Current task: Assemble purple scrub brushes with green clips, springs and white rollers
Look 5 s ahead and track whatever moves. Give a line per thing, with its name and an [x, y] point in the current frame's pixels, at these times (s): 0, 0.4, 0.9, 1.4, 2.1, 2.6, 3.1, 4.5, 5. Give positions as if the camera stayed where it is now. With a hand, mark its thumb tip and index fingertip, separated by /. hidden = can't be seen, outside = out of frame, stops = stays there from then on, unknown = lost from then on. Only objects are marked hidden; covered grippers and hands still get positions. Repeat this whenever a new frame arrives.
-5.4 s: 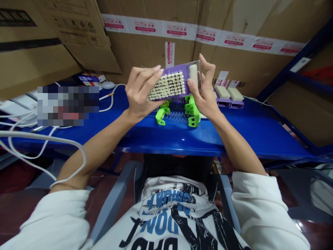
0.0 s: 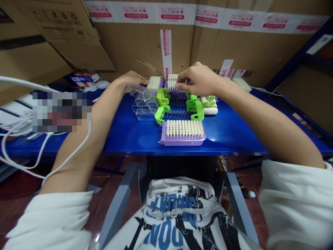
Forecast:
purple scrub brush body: [183, 132] [183, 132] [183, 132] [183, 132] [183, 132] [183, 132] [184, 131] [178, 105] [187, 110]
green clip with spring: [163, 97] [163, 97] [163, 97] [163, 97] [163, 97] [168, 86] [309, 92] [286, 101] [240, 107]
left hand: [151, 84]/[148, 85] [128, 66]/[122, 56] [147, 119]/[122, 75] [142, 100]/[137, 70] [157, 107]/[156, 96] [172, 142]/[178, 119] [177, 146]/[178, 120] [172, 127]/[156, 92] [176, 134]/[163, 95]
right hand: [172, 88]/[180, 89] [167, 96]/[169, 98] [214, 135]/[205, 130] [215, 124]/[206, 122] [173, 99]/[166, 79] [171, 94]/[161, 73] [321, 119]/outside [269, 121]/[305, 92] [230, 126]/[244, 95]

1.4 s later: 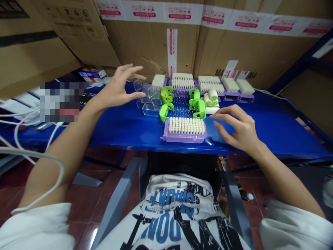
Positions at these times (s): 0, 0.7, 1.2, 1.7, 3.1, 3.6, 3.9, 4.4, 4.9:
purple scrub brush body: [185, 129] [185, 129] [185, 129] [186, 129] [181, 103] [189, 108] [190, 109] [196, 113] [195, 111]
green clip with spring: [167, 94] [167, 94] [171, 84] [308, 95] [287, 102] [242, 107] [224, 111] [227, 120] [218, 121]
left hand: [147, 97]/[142, 68] [161, 104]/[160, 93] [174, 139]/[181, 116] [178, 143]/[180, 117] [174, 124]/[160, 90] [178, 130]/[167, 93] [178, 131]/[167, 94] [186, 132]/[174, 97] [186, 132]/[172, 96]
right hand: [216, 123]/[207, 121] [176, 97]/[170, 77] [174, 92]/[166, 71] [318, 121]/outside [269, 122]/[305, 95] [231, 125]/[246, 96] [216, 125]/[221, 97] [204, 131]/[222, 105] [196, 135]/[223, 93]

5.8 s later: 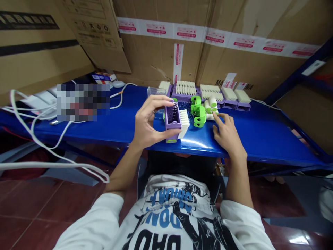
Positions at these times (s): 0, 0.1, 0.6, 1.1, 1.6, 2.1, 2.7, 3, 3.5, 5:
purple scrub brush body: [176, 122] [176, 123] [180, 125] [182, 126] [183, 127] [179, 132] [177, 133] [177, 131] [177, 132] [181, 132]
white roller: [210, 117] [211, 118] [234, 108] [190, 110] [186, 113] [178, 118] [177, 113] [178, 106] [179, 108] [177, 114]
left hand: [184, 139]/[174, 105] [185, 138]/[176, 108] [188, 133]/[180, 111] [195, 135]/[192, 120] [200, 151]/[199, 121] [191, 146]/[177, 104] [186, 120]/[189, 102] [181, 113]/[185, 96] [180, 111]/[189, 97] [190, 132]/[174, 113]
right hand: [214, 125]/[211, 113] [213, 125]/[212, 115] [231, 116]/[235, 108] [198, 117]/[201, 105] [197, 118]/[203, 107] [188, 115]/[194, 112] [182, 122]/[186, 105] [180, 125]/[186, 118] [183, 127]/[175, 118] [193, 120]/[183, 109]

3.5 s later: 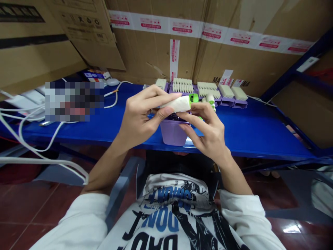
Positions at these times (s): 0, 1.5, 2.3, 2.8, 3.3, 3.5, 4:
white roller: [177, 105] [183, 112] [181, 113] [180, 113] [181, 113] [184, 115] [182, 113]
left hand: [177, 109]/[186, 95] [188, 130]/[172, 111] [189, 156]/[187, 120] [184, 124]/[169, 95] [195, 120]/[198, 109] [196, 117]/[196, 112] [195, 116]/[198, 113]
right hand: [181, 126]/[173, 116] [191, 118]/[181, 107] [188, 115]/[178, 110] [186, 117]/[175, 113] [184, 123]/[196, 109] [183, 120]/[195, 115] [176, 118]/[188, 102]

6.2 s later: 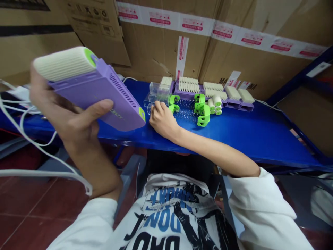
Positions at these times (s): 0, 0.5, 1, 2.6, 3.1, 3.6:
purple scrub brush body: [101, 96] [142, 111] [194, 122] hidden [151, 82] [151, 82]
green clip with spring: [142, 114] hidden hidden hidden [144, 91] [147, 92]
white roller: [65, 64] [138, 85] [200, 107] hidden hidden hidden
clear plastic cover: [151, 108] [188, 73] [206, 105] hidden hidden hidden
left hand: [110, 110]/[69, 54] [155, 123]/[134, 83] [203, 134]/[187, 99] unknown
right hand: [154, 114]/[154, 116] [184, 93]/[176, 75] [206, 111]/[193, 99] [239, 81]/[235, 76] [213, 102]/[209, 104] [204, 103]/[197, 104]

